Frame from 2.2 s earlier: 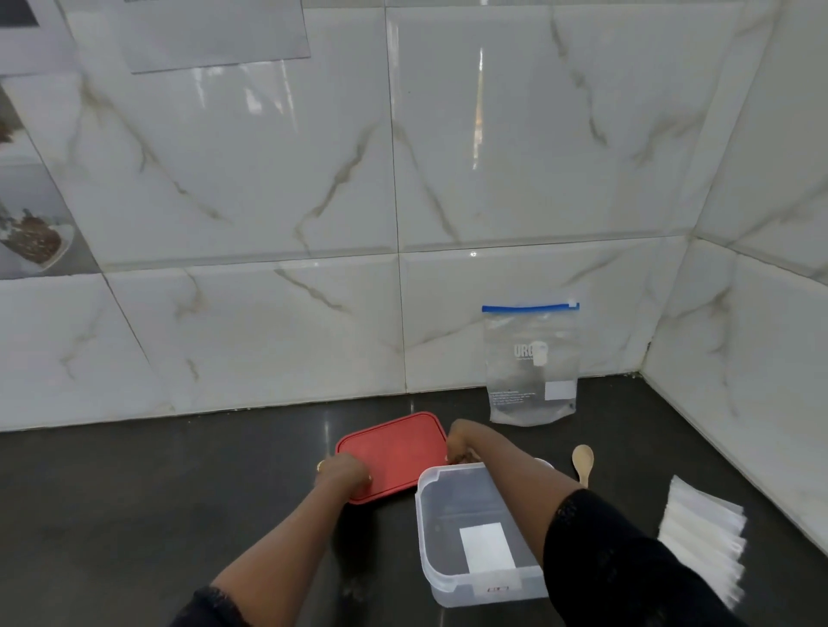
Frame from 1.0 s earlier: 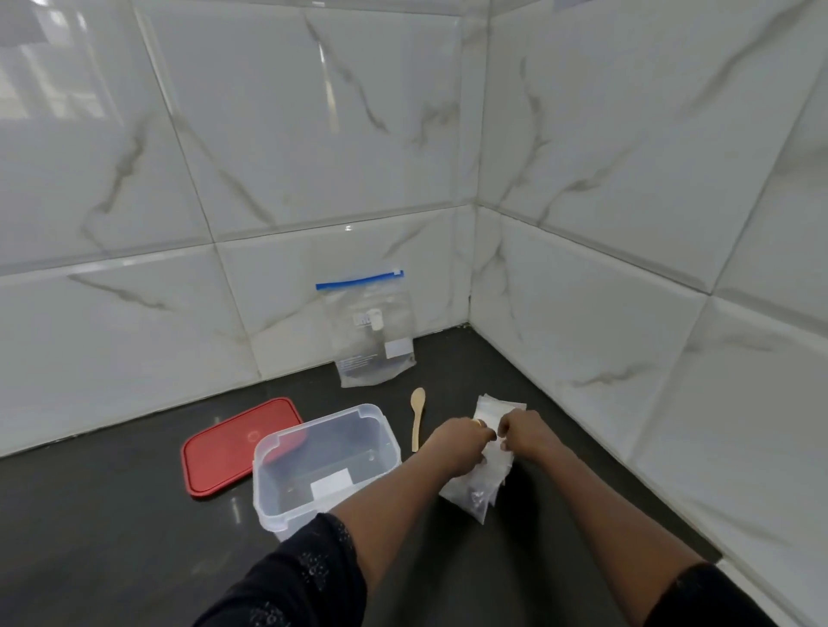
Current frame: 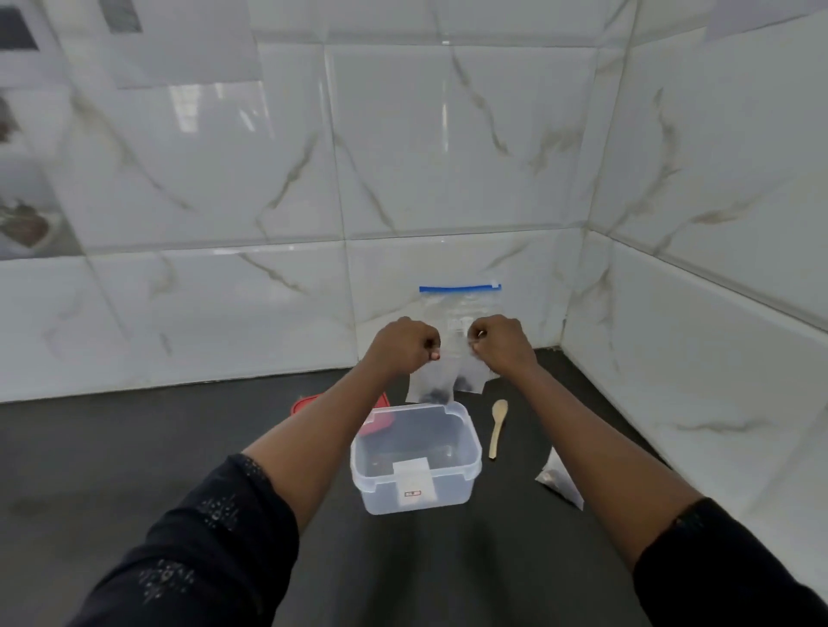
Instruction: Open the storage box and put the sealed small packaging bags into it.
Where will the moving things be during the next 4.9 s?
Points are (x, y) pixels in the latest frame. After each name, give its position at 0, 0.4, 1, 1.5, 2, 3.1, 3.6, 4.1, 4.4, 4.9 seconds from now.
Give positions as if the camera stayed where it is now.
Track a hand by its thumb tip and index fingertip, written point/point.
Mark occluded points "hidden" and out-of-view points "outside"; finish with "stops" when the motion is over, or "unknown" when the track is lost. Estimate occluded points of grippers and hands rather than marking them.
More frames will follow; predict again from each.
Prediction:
small sealed clear bag: (431, 381) (389, 442) (401, 441) (401, 441) (401, 441) (401, 441) hidden hidden hidden hidden
small sealed clear bag: (474, 370) (435, 434) (438, 440) (438, 440) (438, 440) (438, 440) hidden hidden hidden hidden
small sealed clear bag: (560, 478) (560, 478) (560, 478) (560, 478) (560, 481) (476, 369) (397, 433) (389, 448) stops
small sealed clear bag: (583, 442) (583, 442) (583, 442) (583, 442) (580, 469) (514, 378) (436, 428) (432, 442) (444, 442) (444, 442)
left hand: (424, 351)/(432, 353) (386, 410)/(397, 407) (428, 387)/(441, 379) (548, 422)/(555, 420) (560, 453)/(562, 440) (461, 340)/(476, 338) (390, 400)/(403, 399) (395, 415)/(398, 401) (441, 386)/(451, 381) (549, 416)/(545, 402)
right hand: (480, 339)/(468, 342) (442, 400)/(432, 405) (483, 386)/(478, 387) (600, 426)/(587, 427) (581, 452)/(589, 446) (528, 353)/(517, 356) (451, 397)/(435, 407) (440, 405)/(441, 401) (466, 388)/(467, 385) (589, 432)/(594, 431)

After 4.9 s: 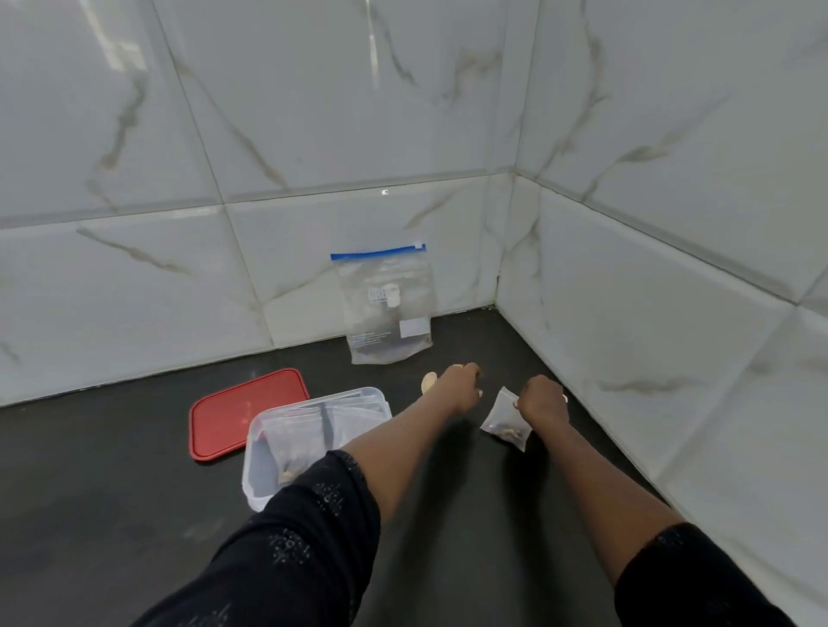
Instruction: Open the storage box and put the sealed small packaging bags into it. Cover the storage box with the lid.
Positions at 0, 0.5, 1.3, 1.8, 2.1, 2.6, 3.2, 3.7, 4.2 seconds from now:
red plastic lid: (247, 412) (247, 412) (247, 412) (247, 412) (247, 412) (262, 409) (278, 373) (326, 375) (334, 423)
small sealed clear bag: (507, 420) (512, 415) (354, 371) (321, 449) (324, 450) (325, 451) (325, 451) (325, 451) hidden
left hand: (478, 389)/(474, 372) (503, 390)/(496, 395) (346, 328)/(349, 341) (307, 428)/(312, 422) (315, 396)/(295, 410) (205, 415)/(208, 419) (161, 370)/(193, 381) (250, 380)/(244, 391) (242, 421)/(248, 435)
right hand: (521, 399)/(526, 396) (527, 402)/(526, 400) (379, 337)/(369, 337) (345, 422)/(337, 413) (335, 414)/(347, 388) (288, 388)/(295, 389) (317, 318)/(319, 348) (362, 361)/(365, 349) (378, 379)/(378, 394)

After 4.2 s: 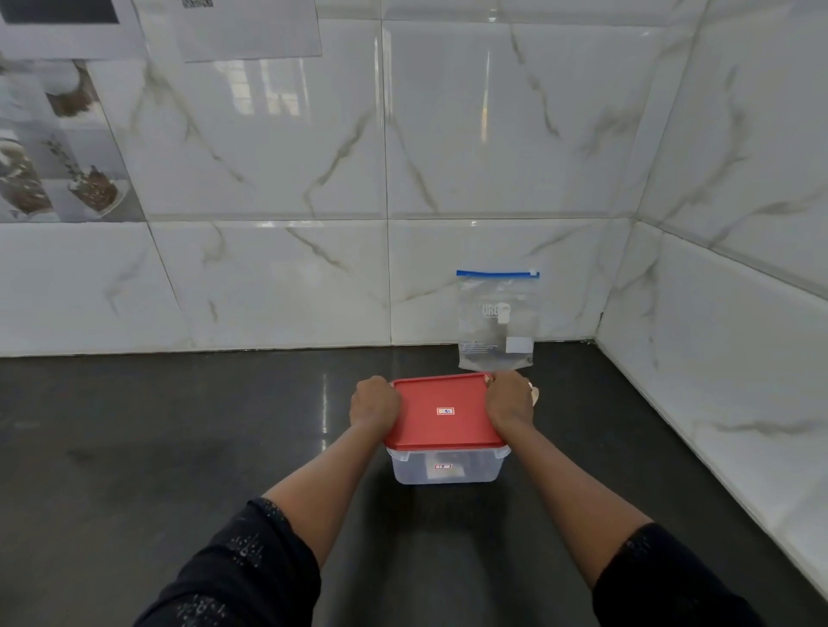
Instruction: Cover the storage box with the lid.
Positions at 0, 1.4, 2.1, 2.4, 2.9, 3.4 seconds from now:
red plastic lid: (445, 411) (448, 416) (453, 415) (424, 402) (393, 377) (379, 352)
clear plastic storage box: (448, 455) (450, 458) (450, 457) (426, 440) (395, 406) (384, 374)
small wooden spoon: (534, 397) (534, 397) (534, 397) (534, 397) (529, 406) (478, 377)
left hand: (385, 387)/(384, 401) (393, 381)/(382, 410) (458, 391)/(445, 376) (461, 445)/(453, 387) (429, 405)/(416, 363) (418, 373)/(403, 337)
right hand: (496, 376)/(492, 390) (494, 380)/(498, 399) (501, 385)/(504, 411) (490, 377)/(485, 407) (520, 430)/(536, 433) (481, 398)/(485, 401)

